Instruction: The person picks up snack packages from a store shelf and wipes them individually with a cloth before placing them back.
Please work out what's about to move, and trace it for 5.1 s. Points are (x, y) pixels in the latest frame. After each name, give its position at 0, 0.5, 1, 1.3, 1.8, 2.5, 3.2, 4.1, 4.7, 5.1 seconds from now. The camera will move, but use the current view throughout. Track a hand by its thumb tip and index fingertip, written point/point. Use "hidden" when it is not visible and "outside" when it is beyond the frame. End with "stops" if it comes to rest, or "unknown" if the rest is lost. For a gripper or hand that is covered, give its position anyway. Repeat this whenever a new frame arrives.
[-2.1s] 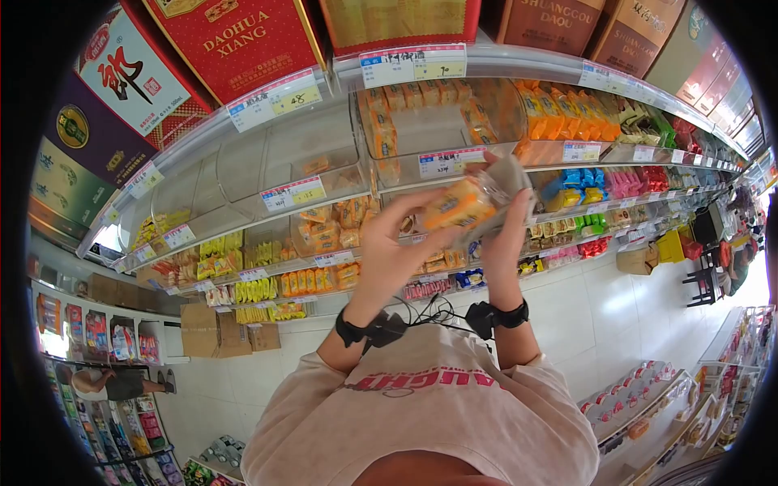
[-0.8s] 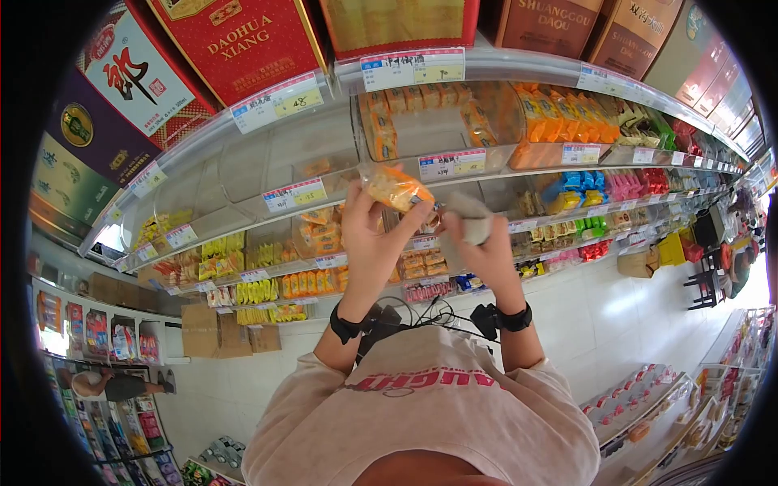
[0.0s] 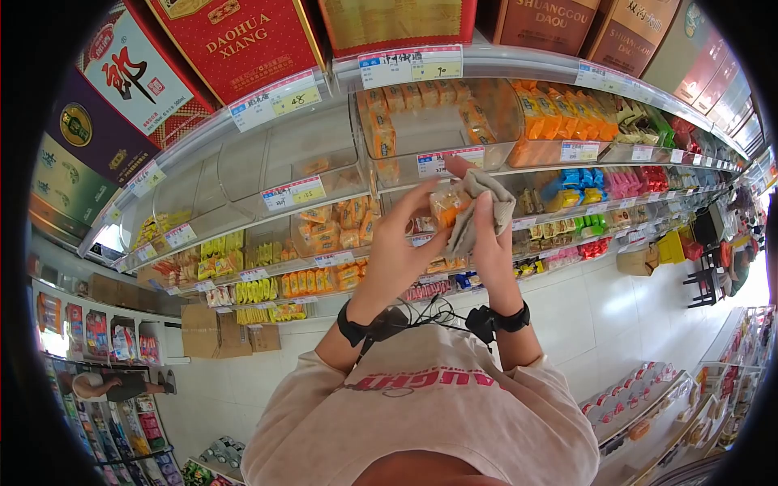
grey cloth: (483, 204) (474, 225) (459, 239) (464, 227) (455, 225) (405, 242) (326, 237) (376, 244) (457, 234) (510, 211)
orange snack packet: (449, 204) (433, 207) (421, 213) (428, 212) (408, 216) (380, 247) (309, 237) hidden hidden hidden
left hand: (448, 231)/(442, 189) (429, 226)/(416, 176) (418, 212)/(403, 177) (411, 218)/(404, 178) (389, 212)/(392, 188) (386, 265)/(379, 233) (306, 247)/(307, 233) (316, 245)/(311, 235) (380, 250)/(386, 231) (377, 231)/(381, 224)
right hand: (476, 193)/(462, 164) (438, 246)/(445, 225) (439, 240)/(447, 226) (441, 230)/(435, 211) (418, 237)/(429, 229) (395, 231)/(396, 227) (329, 246)/(321, 226) (370, 217)/(363, 225) (450, 241)/(441, 235) (499, 216)/(488, 199)

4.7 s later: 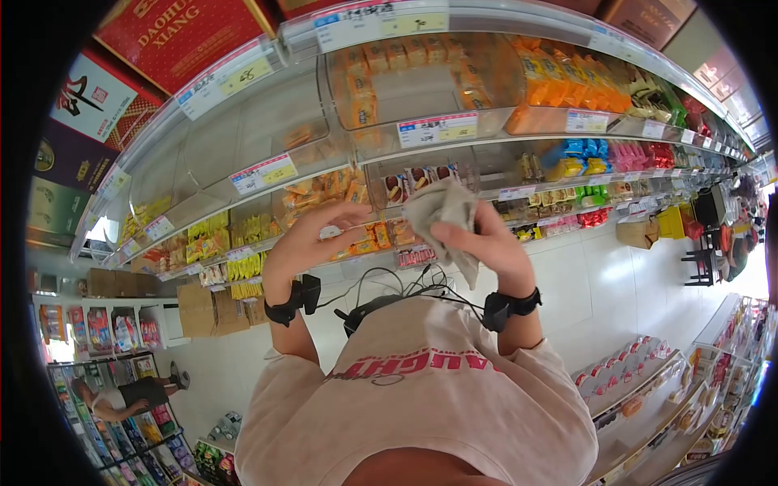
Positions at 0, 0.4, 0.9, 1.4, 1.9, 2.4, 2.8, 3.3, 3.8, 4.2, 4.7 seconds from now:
grey cloth: (445, 216) (507, 193) (473, 213) (413, 224) (453, 180) (461, 59) (443, 75) (442, 76) (442, 71) (440, 74) (438, 83)
left hand: (360, 231)/(366, 209) (357, 209)/(362, 201) (320, 240)/(323, 241) (323, 284)/(318, 290) (361, 271)/(361, 264) (431, 84)/(427, 83) (432, 87)/(420, 87) (435, 90)/(421, 90) (435, 89)/(419, 85) (431, 95)/(415, 68) (424, 95)/(418, 84)
right hand: (435, 225)/(427, 216) (494, 199)/(481, 176) (463, 216)/(453, 195) (400, 227)/(401, 210) (436, 188)/(435, 151) (453, 73)/(465, 60) (445, 88)/(456, 81) (443, 93)/(456, 90) (442, 85)/(453, 79) (434, 88)/(440, 65) (433, 99)/(443, 78)

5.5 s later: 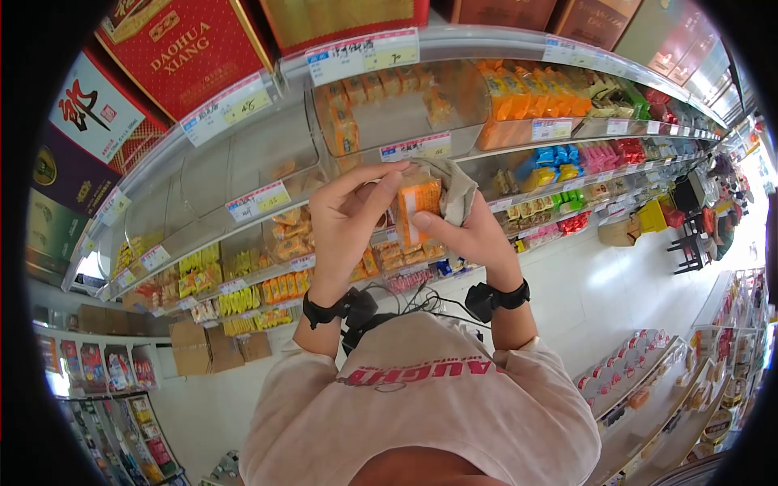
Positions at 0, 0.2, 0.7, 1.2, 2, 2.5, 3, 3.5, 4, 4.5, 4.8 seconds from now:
grey cloth: (453, 188) (441, 196) (422, 204) (431, 207) (416, 211) (430, 208) (407, 229) (415, 228) (440, 230) (438, 217) (443, 221)
orange snack packet: (419, 207) (409, 211) (391, 214) (400, 219) (403, 235) (414, 238) (384, 216) (368, 210) (388, 209) (395, 208) (397, 210)
left hand: (392, 180)/(398, 164) (382, 182)/(391, 171) (365, 187)/(366, 185) (382, 198)/(383, 187) (385, 210)/(381, 201) (400, 215)/(400, 202) (360, 190)/(359, 183) (329, 191)/(330, 186) (344, 196)/(341, 189) (353, 199)/(349, 196) (356, 202)/(349, 197)
right hand: (414, 217)/(411, 179) (403, 232)/(408, 186) (389, 235)/(398, 195) (401, 237)/(405, 198) (409, 214)/(405, 211) (414, 208)/(420, 208) (386, 246)/(391, 222) (395, 249)/(397, 226) (420, 237)/(416, 230) (409, 228)/(411, 203) (410, 232)/(413, 208)

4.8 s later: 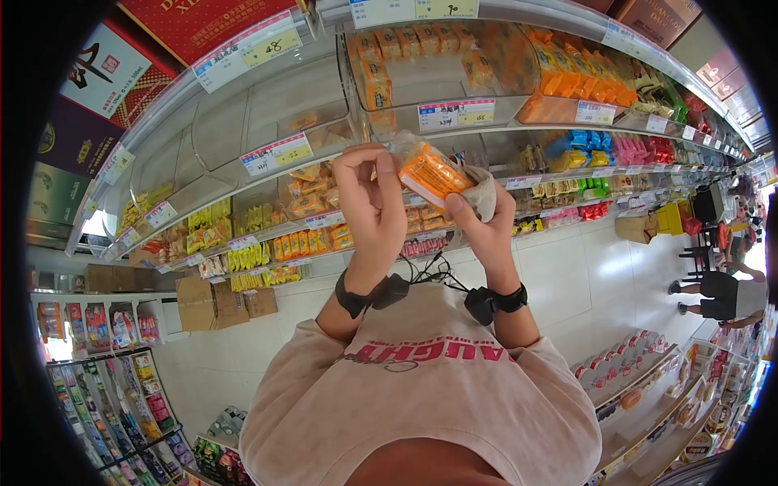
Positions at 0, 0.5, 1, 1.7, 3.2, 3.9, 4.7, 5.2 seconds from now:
grey cloth: (481, 193) (475, 206) (503, 173) (485, 196) (510, 177) (509, 174) (464, 201) (379, 187)
orange snack packet: (434, 175) (428, 180) (426, 174) (439, 187) (467, 192) (459, 184) (425, 205) (342, 193)
left hand: (390, 162)/(383, 156) (421, 171)/(409, 140) (409, 178)/(398, 141) (440, 183)/(424, 139) (470, 211)/(470, 165) (459, 207)/(453, 169) (425, 220)/(419, 203) (343, 204)/(332, 196)
right hand: (445, 201)/(449, 174) (439, 211)/(455, 195) (514, 159)/(486, 157) (450, 205)/(451, 197) (504, 162)/(483, 153) (491, 167)/(485, 165) (444, 206)/(443, 194) (357, 196)/(369, 186)

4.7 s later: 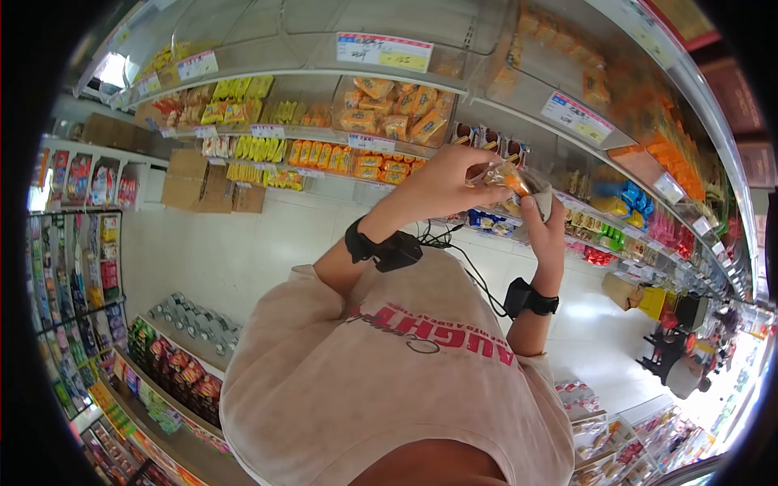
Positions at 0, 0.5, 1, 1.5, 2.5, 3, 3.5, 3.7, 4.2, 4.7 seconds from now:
grey cloth: (540, 198) (457, 139) (410, 109) (424, 117) (662, 145) hidden hidden hidden (606, 66) (599, 63)
orange snack packet: (506, 182) (415, 126) (385, 103) hidden hidden hidden hidden hidden hidden hidden
left hand: (508, 199)/(503, 178) (412, 137)/(401, 124) (387, 107)/(376, 89) (392, 108)/(385, 98) (589, 83)/(589, 75) unknown
right hand: (521, 193)/(519, 180) (430, 137)/(444, 133) (398, 111)/(411, 90) (410, 114)/(424, 97) (661, 126)/(666, 121) unknown

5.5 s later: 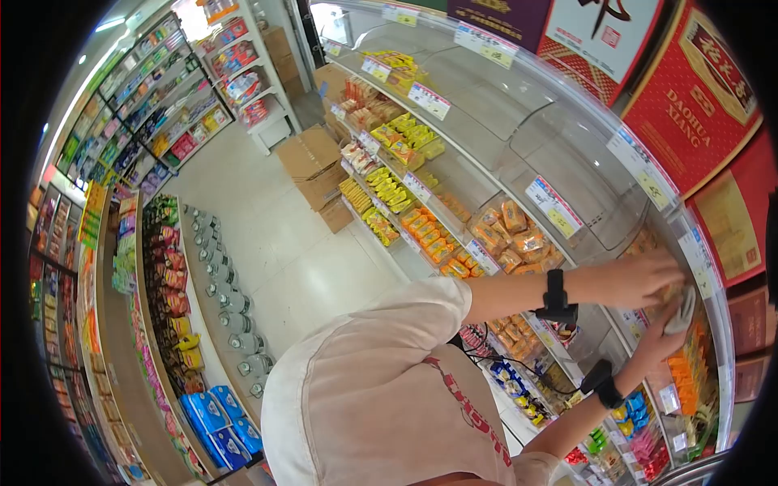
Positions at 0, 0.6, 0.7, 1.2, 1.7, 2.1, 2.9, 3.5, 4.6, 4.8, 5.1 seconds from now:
grey cloth: (681, 311) (627, 412) (627, 417) (630, 373) (638, 386) (630, 372) (614, 373) (634, 391) (621, 390) (594, 358) (562, 351)
orange snack packet: hidden (612, 370) (608, 369) (619, 355) (620, 369) (622, 345) (628, 348) (619, 371) (596, 357) (587, 346) (555, 328)
left hand: (659, 309)/(676, 282) (594, 383)/(620, 359) (592, 386)/(618, 359) (607, 370)/(637, 344) (603, 380)/(643, 343) (608, 365)/(639, 329) (612, 358)/(642, 330) (605, 377)/(633, 359) (588, 357)/(604, 339) (577, 352)/(596, 337) (554, 320)/(568, 305)
right hand: (677, 299)/(687, 292) (628, 390)/(640, 382) (628, 395)/(639, 388) (633, 376)/(637, 349) (645, 391)/(648, 351) (627, 367)/(639, 361) (615, 363)/(618, 353) (627, 377)/(636, 360) (606, 373)/(631, 363) (574, 356)/(599, 338) (543, 342)/(552, 335)

